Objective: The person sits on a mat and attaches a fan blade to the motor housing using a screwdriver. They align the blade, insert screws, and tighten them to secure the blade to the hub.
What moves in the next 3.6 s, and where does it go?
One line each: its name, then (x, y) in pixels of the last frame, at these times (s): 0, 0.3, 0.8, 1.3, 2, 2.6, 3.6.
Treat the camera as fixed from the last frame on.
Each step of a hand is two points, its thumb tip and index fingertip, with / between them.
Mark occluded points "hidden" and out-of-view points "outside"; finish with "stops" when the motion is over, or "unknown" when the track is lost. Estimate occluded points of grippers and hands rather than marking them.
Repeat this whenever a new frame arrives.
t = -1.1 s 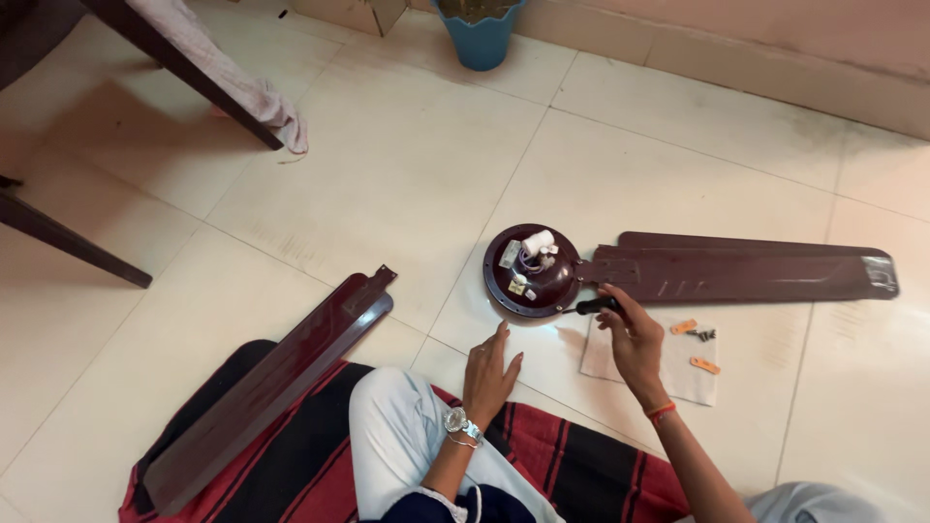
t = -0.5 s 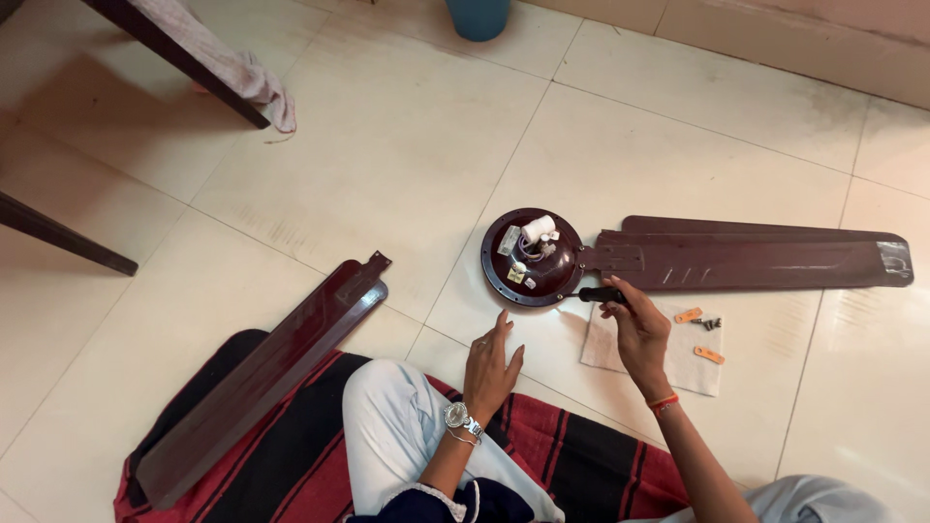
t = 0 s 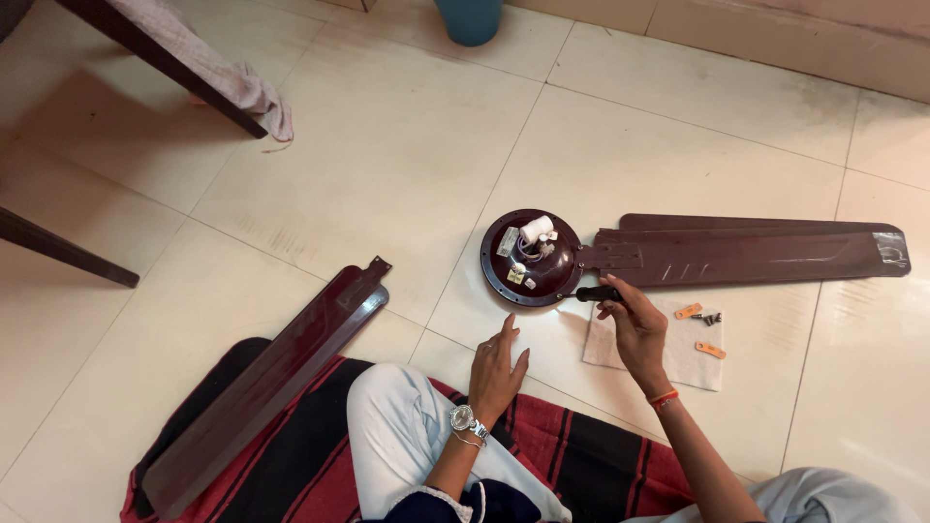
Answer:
left hand: (526, 352)/(509, 313) (527, 352)/(511, 313) (527, 353)/(512, 314) (524, 354)/(511, 317) (549, 304)/(555, 282) (583, 299)/(583, 276) (583, 299)/(586, 276)
right hand: (609, 300)/(609, 274) (609, 298)/(609, 272) (604, 299)/(603, 272) (578, 281)/(580, 261) (577, 289)/(584, 280) (579, 301)/(594, 279) (589, 299)/(587, 288)

